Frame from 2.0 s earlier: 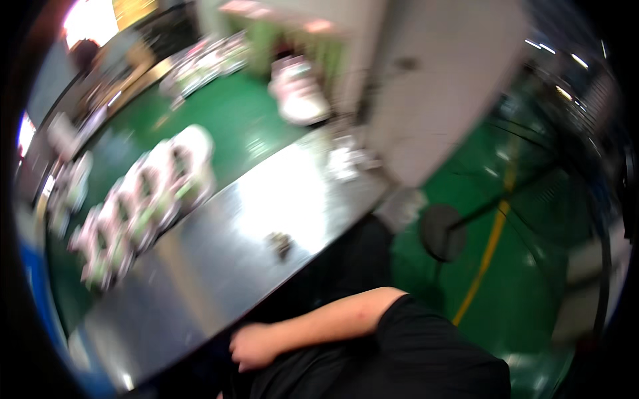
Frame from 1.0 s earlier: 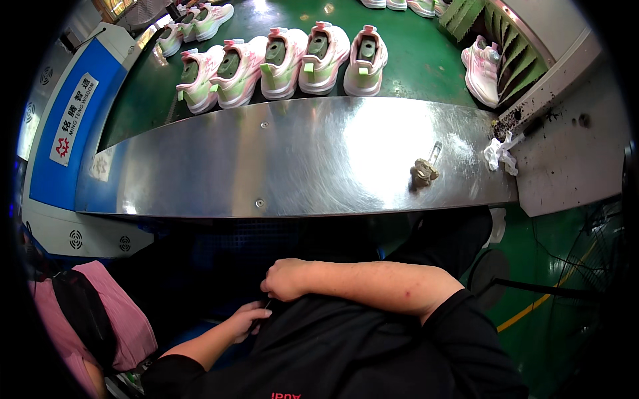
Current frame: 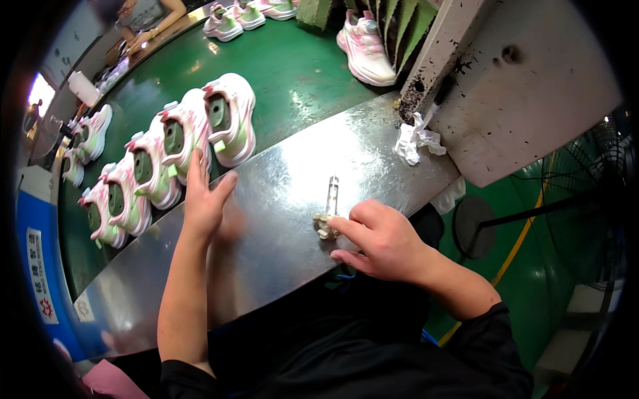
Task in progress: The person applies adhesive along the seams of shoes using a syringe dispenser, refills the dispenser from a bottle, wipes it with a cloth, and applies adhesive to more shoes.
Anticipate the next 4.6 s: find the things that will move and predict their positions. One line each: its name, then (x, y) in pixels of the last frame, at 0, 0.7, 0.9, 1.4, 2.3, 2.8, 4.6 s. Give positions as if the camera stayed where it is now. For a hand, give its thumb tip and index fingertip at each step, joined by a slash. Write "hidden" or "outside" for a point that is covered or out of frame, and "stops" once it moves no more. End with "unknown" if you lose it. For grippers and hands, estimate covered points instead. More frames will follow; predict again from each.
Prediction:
adhesive syringe with taped plunger: (329, 209) (377, 198) (380, 200) (411, 207) (257, 266) (226, 268) (276, 266)
pink, white and green sneaker: (231, 118) (199, 226) (216, 253) (267, 239) (224, 270) (225, 278) (214, 252)
left hand: (231, 177)/(198, 149) (176, 279)/(155, 241) (233, 325)/(180, 278) (237, 187)/(227, 195) (190, 281)/(177, 217) (202, 291)/(171, 227) (148, 228)/(175, 194)
right hand: (341, 256)/(336, 224) (375, 236)/(370, 203) (385, 235)/(376, 206) (409, 247)/(408, 208) (381, 306)/(212, 273) (242, 328)/(190, 279) (322, 322)/(279, 278)

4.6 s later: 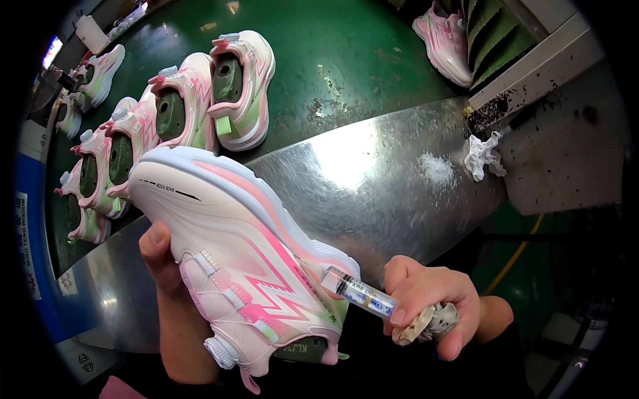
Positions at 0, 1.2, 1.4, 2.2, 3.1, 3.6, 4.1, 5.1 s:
adhesive syringe with taped plunger: (377, 301) (394, 319) (394, 314) (365, 307) (401, 368) (460, 380) (461, 367) (481, 343)
pink, white and green sneaker: (245, 254) (239, 264) (235, 268) (228, 287) (289, 308) (313, 307) (320, 295) (316, 285)
left hand: (156, 226)/(198, 172) (158, 217)/(180, 195) (162, 243)/(175, 217) (179, 339)/(145, 296) (310, 379)/(320, 326) (360, 352)/(373, 297) (380, 323)/(387, 266) (350, 357)/(368, 308)
right hand: (446, 366)/(391, 321) (456, 357)/(412, 337) (451, 356)/(410, 331) (395, 361)/(379, 330) outside/(412, 391) outside outside/(461, 397) (433, 379)/(457, 365)

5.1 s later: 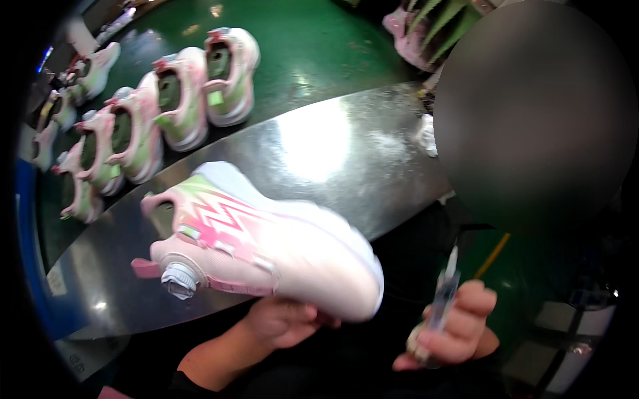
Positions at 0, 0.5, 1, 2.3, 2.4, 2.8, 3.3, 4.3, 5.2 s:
adhesive syringe with taped plunger: (439, 307) (379, 166) (374, 163) (403, 187) (413, 188) (372, 206) (250, 305) (251, 258) (316, 288)
pink, white and green sneaker: (262, 244) (276, 124) (353, 36) stops
pink, white and green sneaker: (231, 76) (231, 76) (231, 76) (218, 228) (227, 217) (205, 248) (196, 278) (174, 260) (205, 243)
left hand: (296, 320)/(315, 271) (270, 188)/(273, 162) (215, 126)/(191, 95) (183, 164)/(182, 163) (193, 156)/(194, 138) (164, 239)/(184, 175) (196, 300)/(161, 209) (154, 271)/(153, 189) (125, 210)/(154, 187)
right hand: (391, 350)/(413, 331) (361, 215)/(371, 174) (359, 211)/(368, 172) (401, 221)/(399, 183) (420, 225)/(412, 182) (526, 319)/(412, 211) (550, 392)/(302, 364) (462, 355)/(299, 294) (401, 351)/(335, 309)

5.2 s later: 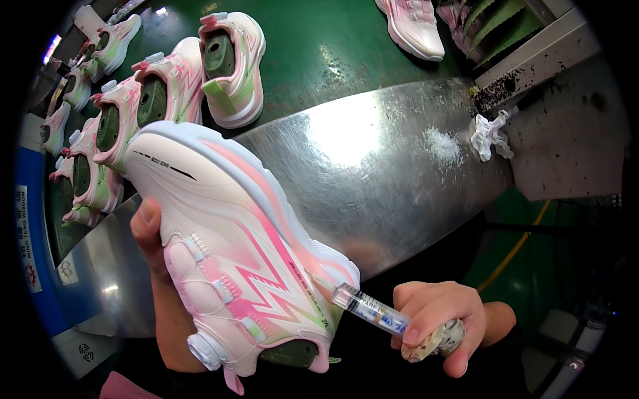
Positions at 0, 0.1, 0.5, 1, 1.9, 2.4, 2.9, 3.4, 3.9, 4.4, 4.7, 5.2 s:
adhesive syringe with taped plunger: (384, 318) (386, 325) (398, 331) (393, 320) (351, 320) (360, 342) (421, 379) (469, 369) (444, 363) (429, 355) (426, 354) (450, 353)
pink, white and green sneaker: (240, 249) (240, 247) (242, 243) (241, 255) (233, 299) (264, 293) (289, 300) (317, 294) (326, 278) (322, 262) (320, 258) (310, 255)
left hand: (140, 210)/(175, 178) (140, 199)/(180, 171) (138, 185)/(172, 162) (148, 178)/(191, 159) (192, 349)/(150, 311) (256, 378)/(258, 331) (302, 354)/(337, 320) (366, 317)/(373, 269) (385, 318)/(392, 251) (380, 312)/(401, 270) (380, 308)/(401, 268) (365, 304)/(380, 256)
right hand: (464, 381)/(405, 342) (461, 384)/(407, 347) (463, 376)/(416, 351) (444, 366)/(407, 339) (383, 379)/(360, 341) outside/(363, 368) outside outside/(471, 398) outside/(439, 388) (405, 385)/(413, 383) (409, 382)/(417, 376) (422, 384)/(436, 379)

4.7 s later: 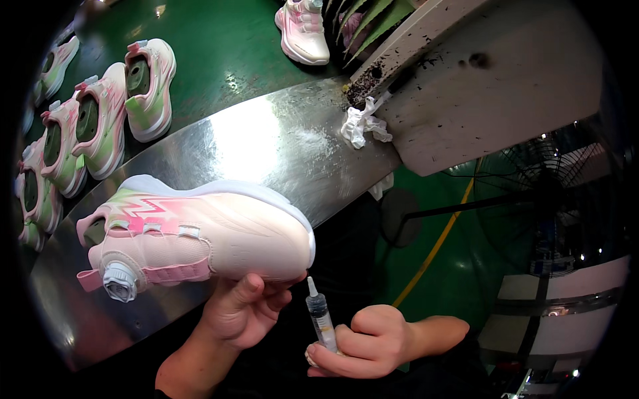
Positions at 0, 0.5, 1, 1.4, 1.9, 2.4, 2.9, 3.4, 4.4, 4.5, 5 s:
adhesive syringe with taped plunger: (323, 325) (346, 321) (301, 164) (303, 164) (296, 167) (306, 166) (344, 178) (297, 183) (172, 250) (179, 242) (231, 225)
pink, white and green sneaker: (198, 237) (191, 237) (174, 248) (279, 35) stops
pink, white and green sneaker: (149, 89) (149, 89) (149, 89) (149, 89) (141, 84) (133, 247) (188, 217) (158, 237) (142, 261) (140, 258) (136, 226)
left hand: (252, 277)/(272, 244) (242, 277)/(258, 238) (186, 341)/(168, 279) (222, 106)/(223, 103) (133, 110)/(118, 83) (149, 324)/(104, 282) (166, 155)/(156, 159) (121, 230)/(120, 163) (138, 279)/(116, 194) (130, 270)/(112, 189) (81, 209)/(134, 159)
right hand: (318, 358)/(319, 348) (330, 358)/(337, 348) (285, 214)/(295, 180) (286, 214)/(294, 180) (281, 215)/(289, 181) (288, 215)/(296, 179) (341, 201)/(343, 177) (422, 256)/(327, 185) (388, 349)/(203, 278) (380, 330)/(212, 273) (337, 282)/(251, 242)

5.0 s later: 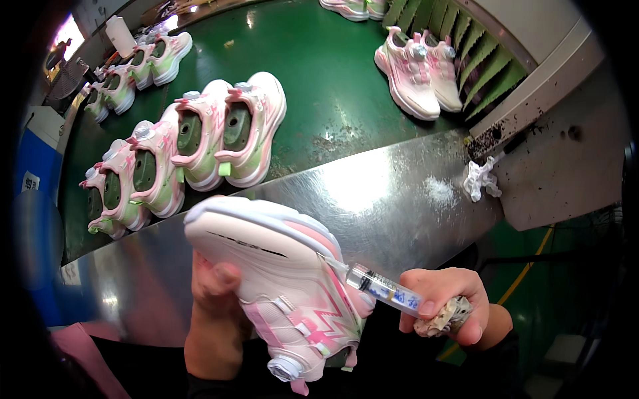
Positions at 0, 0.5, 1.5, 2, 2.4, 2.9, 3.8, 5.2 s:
adhesive syringe with taped plunger: (395, 295) (392, 319) (393, 322) (372, 318) (363, 325) (370, 347) (460, 374) (438, 237)
pink, white and green sneaker: (285, 284) (274, 271) (265, 282) (246, 296) (245, 315) (272, 310) (333, 313) (267, 311)
left hand: (218, 271)/(273, 205) (186, 230)/(212, 213) (177, 216)/(209, 203) (189, 324)/(176, 294) (213, 363)/(189, 330) (281, 388)/(290, 346) (378, 343)/(381, 297) (269, 392)/(289, 339)
right hand: (476, 349)/(414, 313) (455, 363)/(409, 337) (433, 362)/(409, 337) (400, 365)/(381, 335) (386, 375)/(371, 345) (392, 398)/(373, 366) outside (414, 278)/(430, 248)

